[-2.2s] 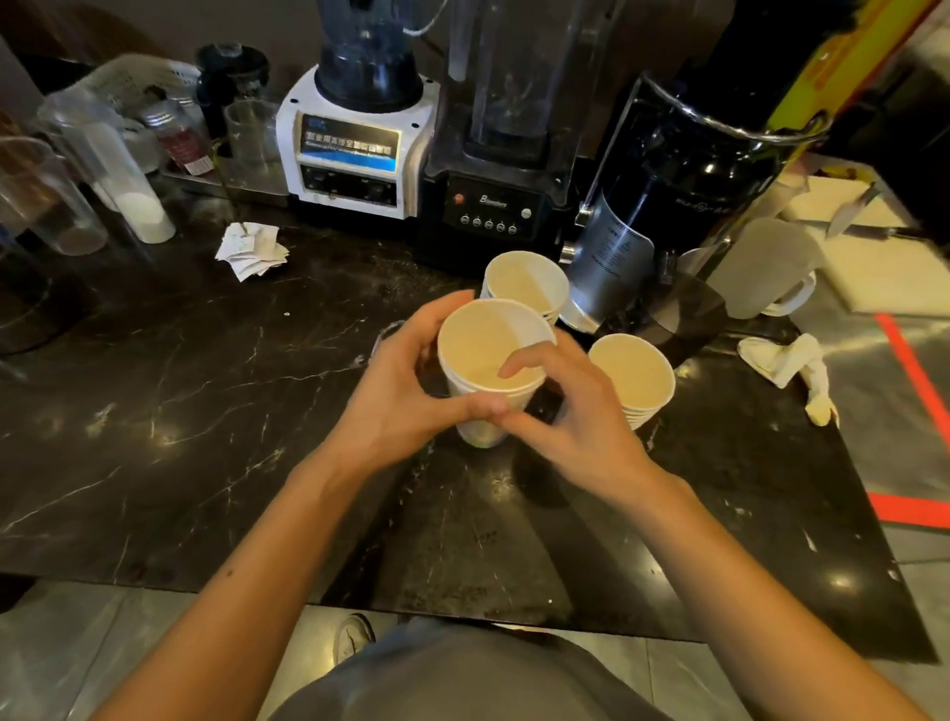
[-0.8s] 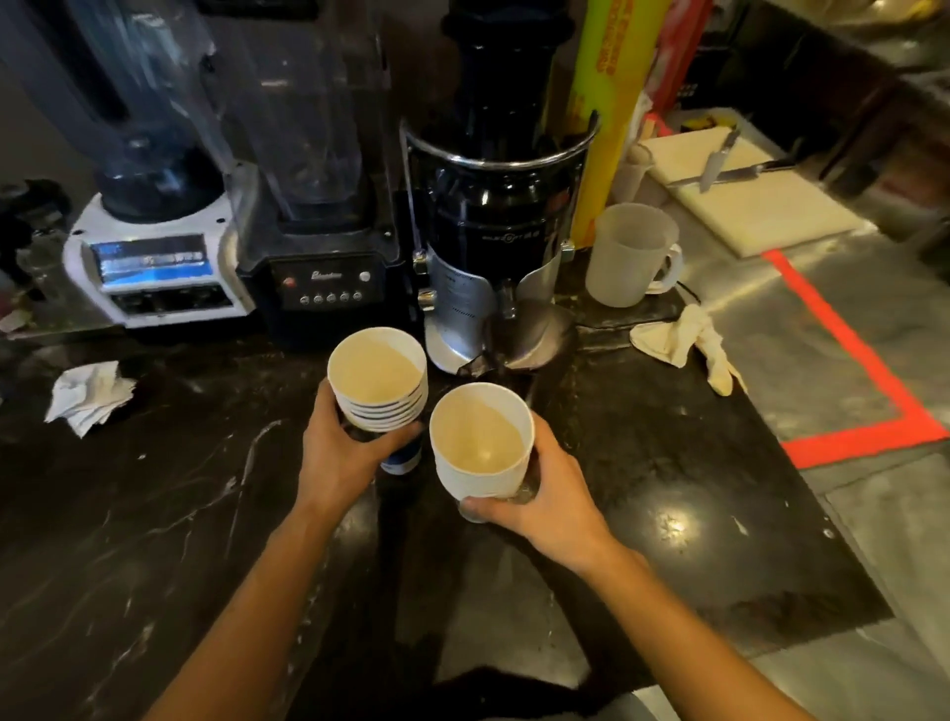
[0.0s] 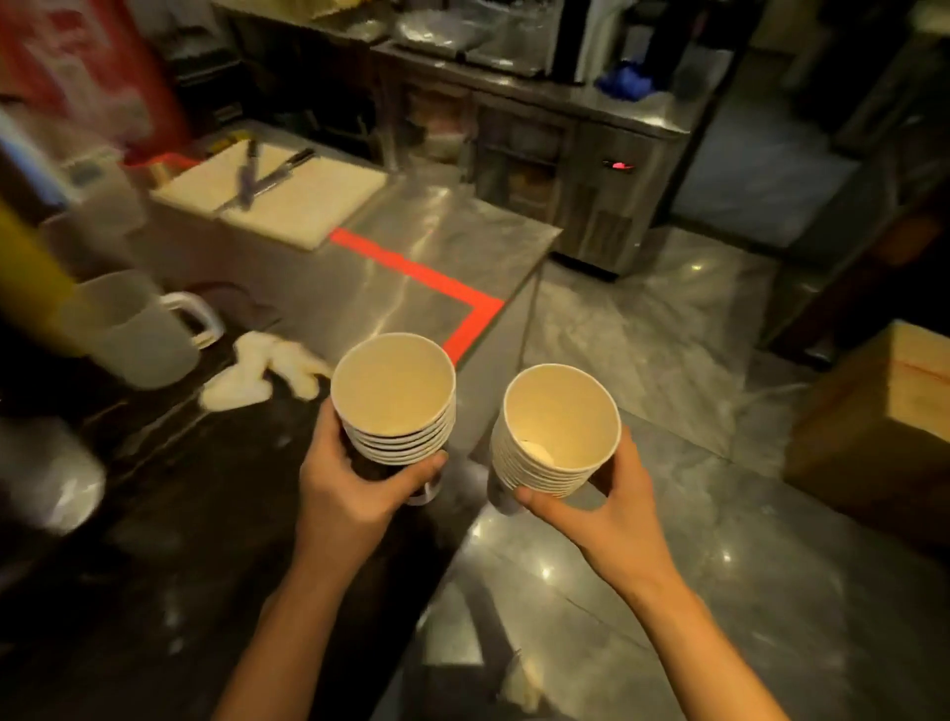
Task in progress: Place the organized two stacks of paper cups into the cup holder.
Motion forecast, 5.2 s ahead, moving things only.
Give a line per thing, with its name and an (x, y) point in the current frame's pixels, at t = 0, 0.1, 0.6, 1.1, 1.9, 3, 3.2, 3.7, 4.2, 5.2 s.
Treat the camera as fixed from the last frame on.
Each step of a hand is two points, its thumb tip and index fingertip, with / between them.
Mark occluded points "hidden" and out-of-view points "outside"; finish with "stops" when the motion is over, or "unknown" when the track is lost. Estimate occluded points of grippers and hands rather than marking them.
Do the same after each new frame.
stack of blue paper cups: (398, 413) (549, 361) (848, 310) outside outside outside outside outside outside outside
stack of white printed paper cups: (551, 437) (693, 405) outside outside outside outside outside outside outside outside
left hand: (504, 447)/(437, 361) (604, 422)/(540, 331) (881, 354)/(874, 270) outside outside outside outside outside outside outside
right hand: (564, 482)/(625, 390) (658, 450)/(730, 370) outside outside outside outside outside outside outside outside

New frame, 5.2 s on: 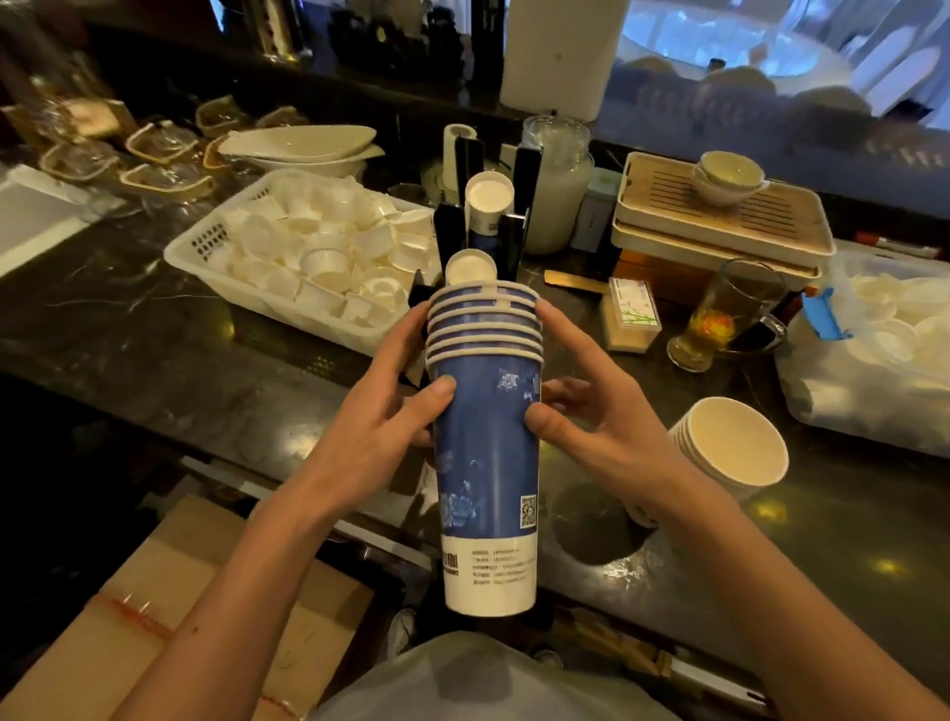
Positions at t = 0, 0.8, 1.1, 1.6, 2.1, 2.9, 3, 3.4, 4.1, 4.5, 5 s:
stack of blue paper cups: (487, 443) (455, 364) (449, 364) (441, 366) (448, 369) (441, 364) stops
stack of white printed paper cups: (715, 456) (715, 456) (715, 456) (715, 456) (715, 456) (715, 456) (715, 456) (707, 442) (626, 317) (522, 271) (501, 253)
left hand: (450, 375)/(434, 301) (414, 338)/(407, 335) (430, 335)/(444, 341) (422, 353)/(435, 319) (433, 364)/(440, 326) (734, 502)/(711, 396) (733, 504)/(703, 398) (733, 491)/(703, 399) (647, 302)/(597, 174) (471, 147)/(461, 144) (449, 203)/(450, 259)
right hand: (519, 401)/(531, 305) (483, 312)/(454, 355) (482, 338)/(471, 362) (449, 365)/(446, 326) (469, 375)/(465, 327) (773, 483)/(804, 425) (752, 495)/(778, 435) (737, 478)/(758, 414) (688, 254)/(671, 207) (551, 205)/(530, 169) (508, 234)/(498, 264)

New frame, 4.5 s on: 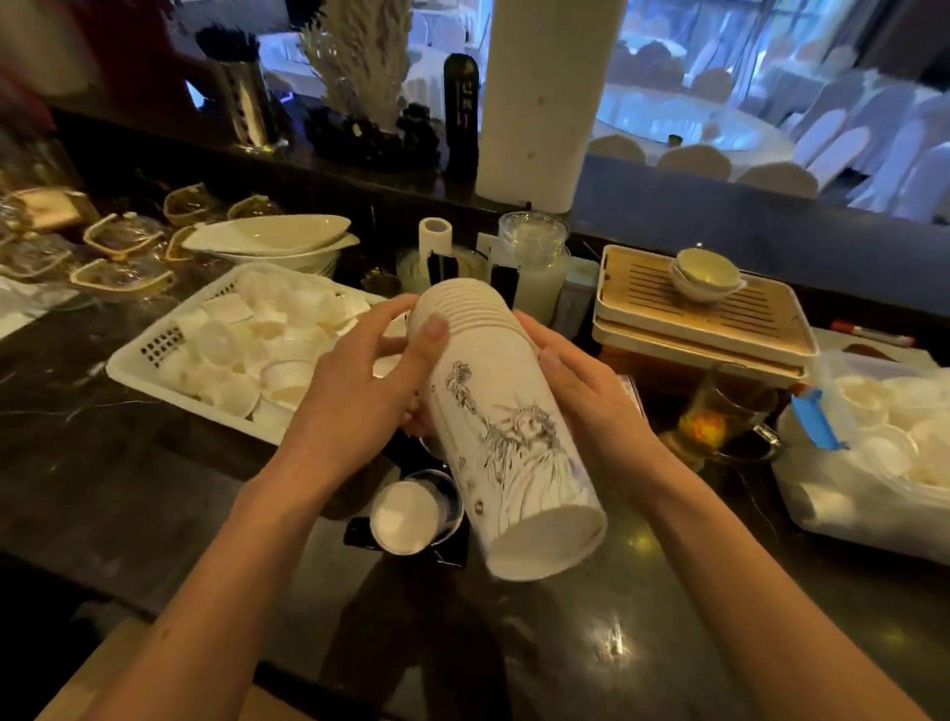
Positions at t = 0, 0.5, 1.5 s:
stack of white printed paper cups: (502, 427) (478, 380) (447, 406)
left hand: (439, 316)/(430, 293) (420, 335)/(422, 388) (411, 376)/(445, 360)
right hand: (532, 361)/(507, 316) (486, 369)/(475, 398) (460, 373)/(451, 367)

